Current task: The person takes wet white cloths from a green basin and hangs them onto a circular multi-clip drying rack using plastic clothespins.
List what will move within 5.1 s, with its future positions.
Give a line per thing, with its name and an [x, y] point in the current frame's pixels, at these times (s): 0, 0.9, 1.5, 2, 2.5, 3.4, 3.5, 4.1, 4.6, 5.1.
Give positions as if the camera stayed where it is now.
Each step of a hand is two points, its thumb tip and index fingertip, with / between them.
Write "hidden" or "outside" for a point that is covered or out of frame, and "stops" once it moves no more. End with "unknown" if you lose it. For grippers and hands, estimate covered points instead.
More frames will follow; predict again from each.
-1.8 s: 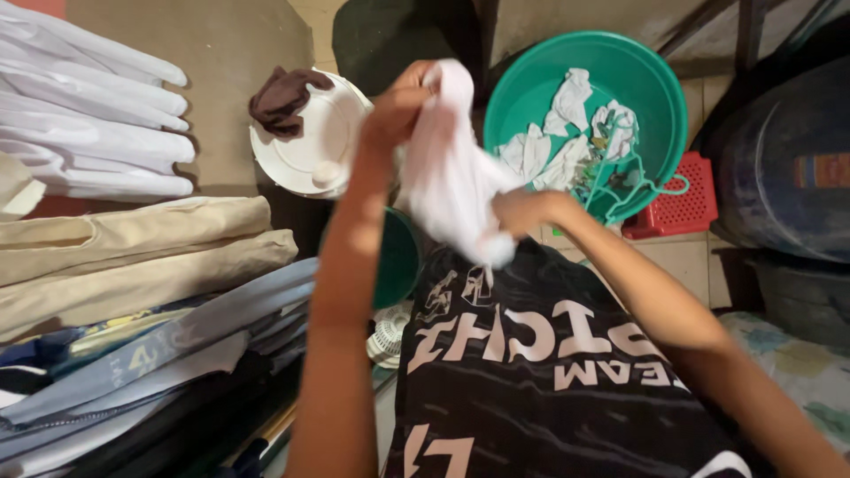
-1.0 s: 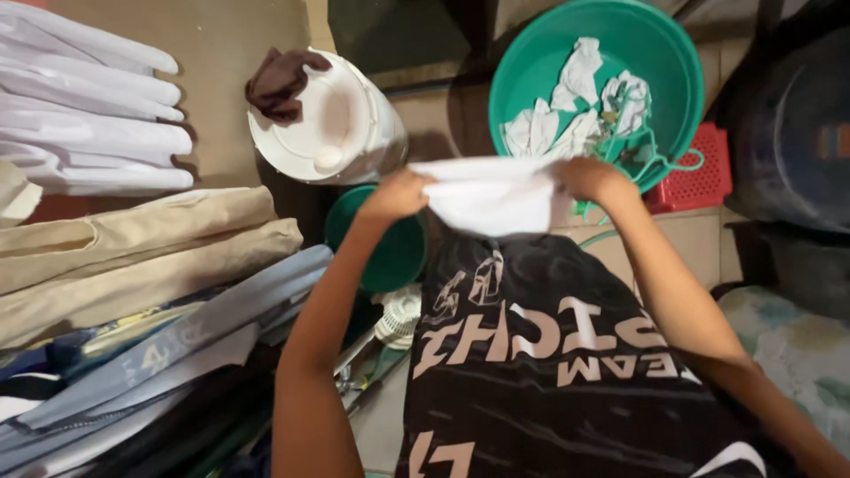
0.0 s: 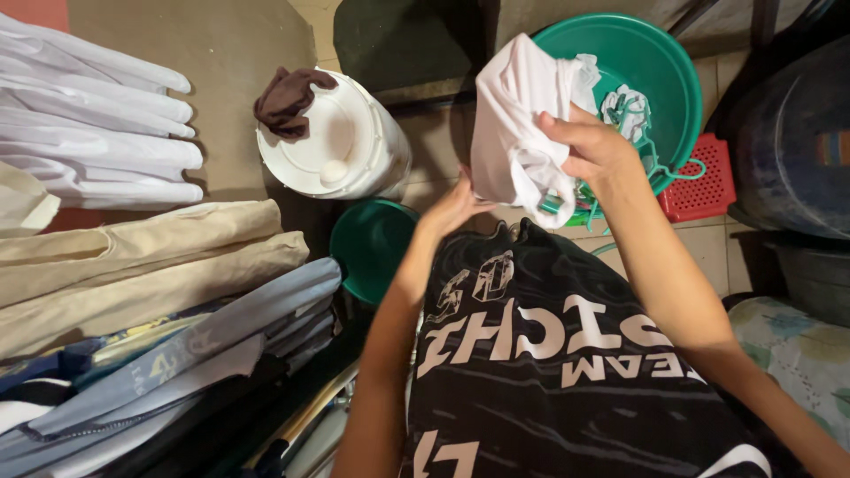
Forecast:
white cloth: [521, 126] [440, 133] [409, 186] [373, 199] [283, 180] [124, 123] [77, 131] [5, 113] outside outside
left hand: [465, 170]/[484, 162] [444, 151]/[439, 119] [352, 199]/[353, 211] [339, 226]/[337, 230] [246, 217]/[229, 220] [120, 157]/[115, 159] [54, 164]/[65, 170] [13, 220]/[13, 203] outside outside
right hand: [544, 119]/[516, 99] [471, 166]/[462, 166] [449, 162]/[433, 152] [392, 152]/[388, 141] [296, 122]/[290, 124] [87, 124]/[91, 124] [44, 121]/[47, 119] outside outside outside

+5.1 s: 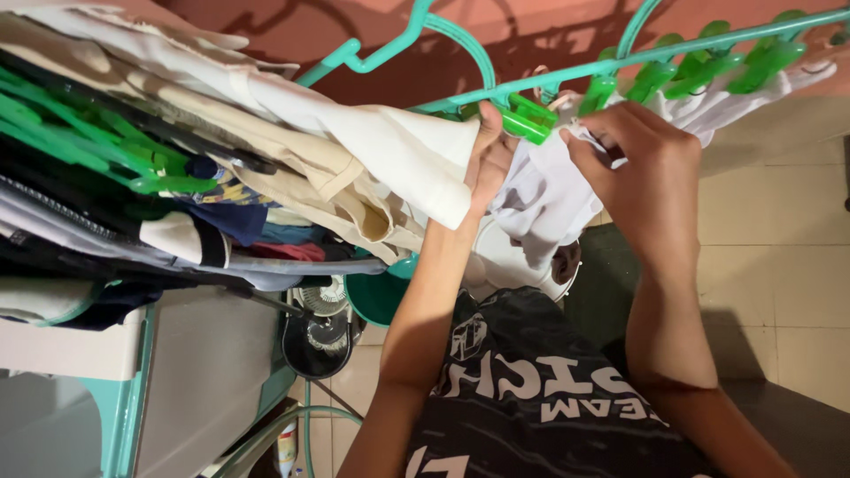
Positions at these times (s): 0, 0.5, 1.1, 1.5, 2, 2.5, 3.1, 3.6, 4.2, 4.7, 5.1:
white cloth: [547, 193] [541, 198] [521, 186] [522, 178] [505, 173] [483, 177] [496, 198] [501, 173] [445, 151] [479, 200] [464, 199]
teal drying hanger with green clips: [598, 68] [604, 74] [484, 70] [484, 70] [484, 70] [484, 70] [484, 70] [484, 70] [499, 50] [538, 84] [550, 94]
left hand: [492, 110]/[496, 87] [501, 111]/[491, 114] [495, 165]/[485, 168] [474, 194]/[471, 181] [461, 207]/[456, 191] [459, 211]/[448, 187] [483, 234]/[479, 202] [418, 133]/[366, 98] [366, 79]/[372, 61] [406, 112]/[401, 80] [411, 117]/[407, 85]
right hand: [569, 135]/[585, 130] [551, 126]/[559, 116] [520, 177]/[518, 164] [539, 167]/[538, 158] [492, 196]/[499, 166] [483, 183]/[475, 177] [504, 199]/[498, 176] [495, 125]/[500, 111] [447, 105]/[447, 95] [473, 144]/[476, 136] [461, 157]/[464, 147]

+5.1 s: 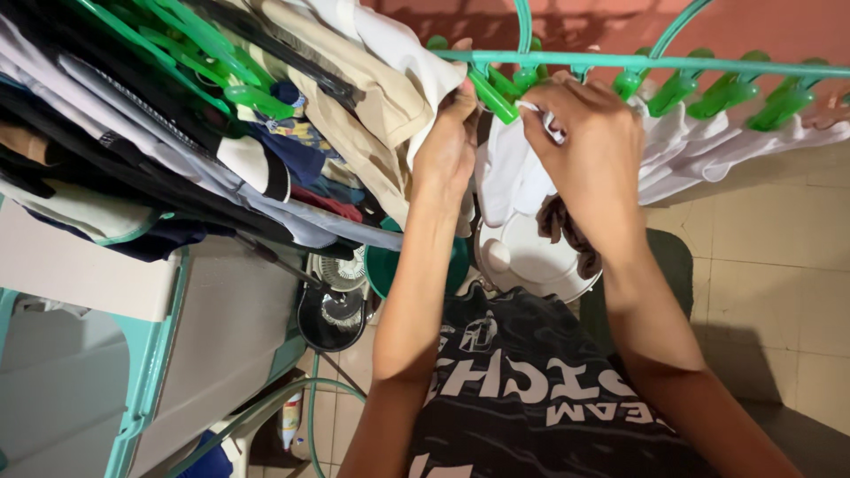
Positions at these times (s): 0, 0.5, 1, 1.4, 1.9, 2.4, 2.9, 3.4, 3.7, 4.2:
white cloth: [511, 166] [499, 164] [475, 155] stops
left hand: [469, 77]/[468, 45] [476, 93]/[472, 65] [479, 190]/[478, 170] [473, 288]/[484, 257] [457, 473]/[471, 466] [443, 468]/[445, 468] [490, 446]/[497, 452] outside outside outside
right hand: [524, 113]/[529, 102] [516, 100]/[522, 81] [490, 194]/[502, 156] [468, 294]/[493, 253] [452, 469]/[479, 467] outside [475, 453]/[483, 456] outside outside outside

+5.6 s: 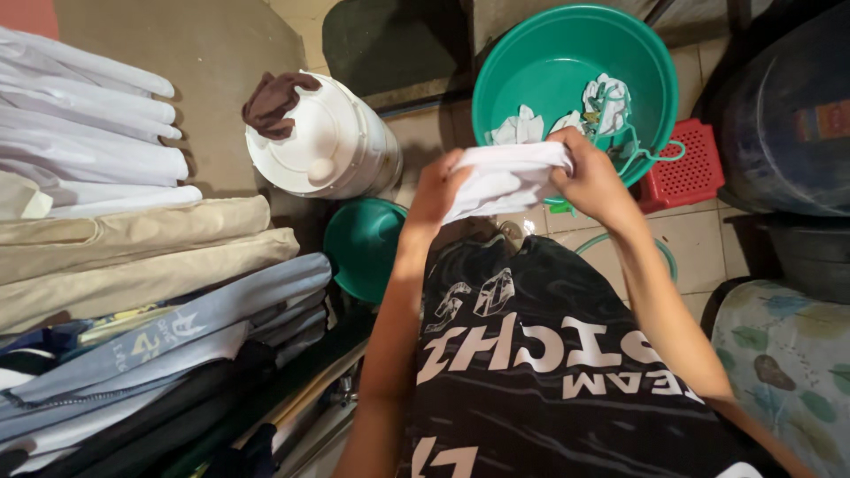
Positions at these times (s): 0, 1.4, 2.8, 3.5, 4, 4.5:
white cloth: [505, 179] [384, 109] [214, 114] [105, 137] outside outside
left hand: [471, 168]/[473, 157] [343, 141]/[388, 129] [272, 200]/[271, 202] [10, 86]/outside [20, 242]/[26, 247] [18, 261]/[9, 276]
right hand: [548, 172]/[547, 150] [444, 194]/[389, 176] [212, 74]/[210, 79] [115, 100]/[92, 106] [5, 199]/outside outside

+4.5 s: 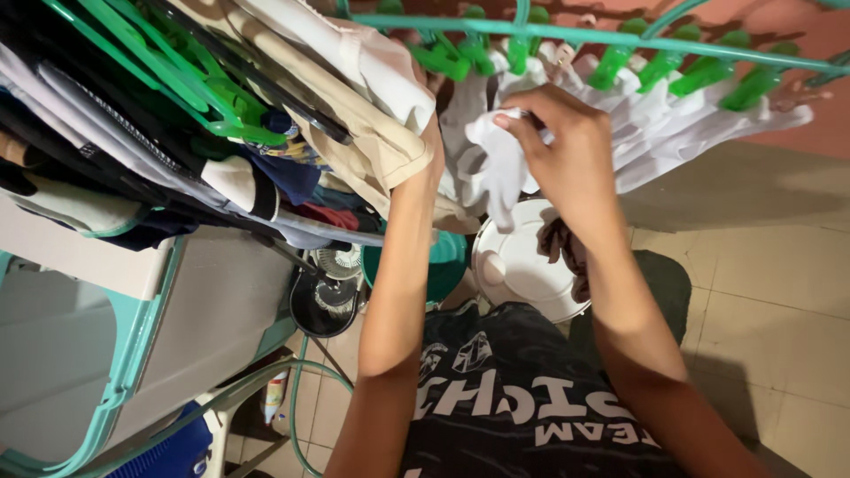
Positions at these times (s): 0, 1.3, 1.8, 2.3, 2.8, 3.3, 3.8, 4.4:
white cloth: [498, 166] [529, 204] [548, 187] [533, 179] [484, 199] [496, 191] [509, 181] [490, 149]
teal drying hanger with green clips: [604, 39] [608, 88] [595, 87] [595, 87] [595, 87] [595, 87] [595, 87] [613, 65]
left hand: [425, 69]/[413, 50] [525, 169]/[516, 146] [511, 208]/[518, 189] [469, 233]/[454, 220] [467, 226]/[467, 212] [576, 210]/[601, 175] [438, 132]/[437, 108] [455, 148]/[439, 118]
right hand: [499, 116]/[510, 101] [535, 167]/[567, 142] [563, 165]/[560, 158] [544, 175]/[559, 151] [499, 213]/[502, 207] [559, 205]/[573, 170] [525, 164]/[524, 150] [517, 98]/[499, 97]

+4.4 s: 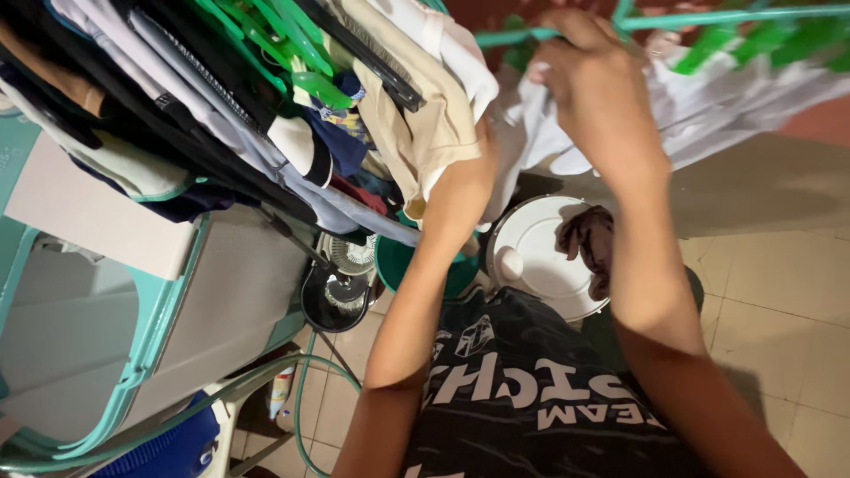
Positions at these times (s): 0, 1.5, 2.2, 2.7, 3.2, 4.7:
white cloth: [525, 133] [546, 202] [538, 204] [560, 112] hidden hidden
teal drying hanger with green clips: [691, 19] [738, 58] [730, 55] [714, 2] [618, 38] [589, 18]
left hand: [497, 125]/[482, 95] [514, 133]/[507, 111] [492, 132]/[493, 105] [552, 190]/[570, 162] [570, 160]/[617, 126] outside
right hand: [565, 72]/[549, 71] [580, 148]/[586, 152] [545, 135]/[554, 130] [652, 51]/outside [534, 39]/outside [600, 57]/[603, 34]

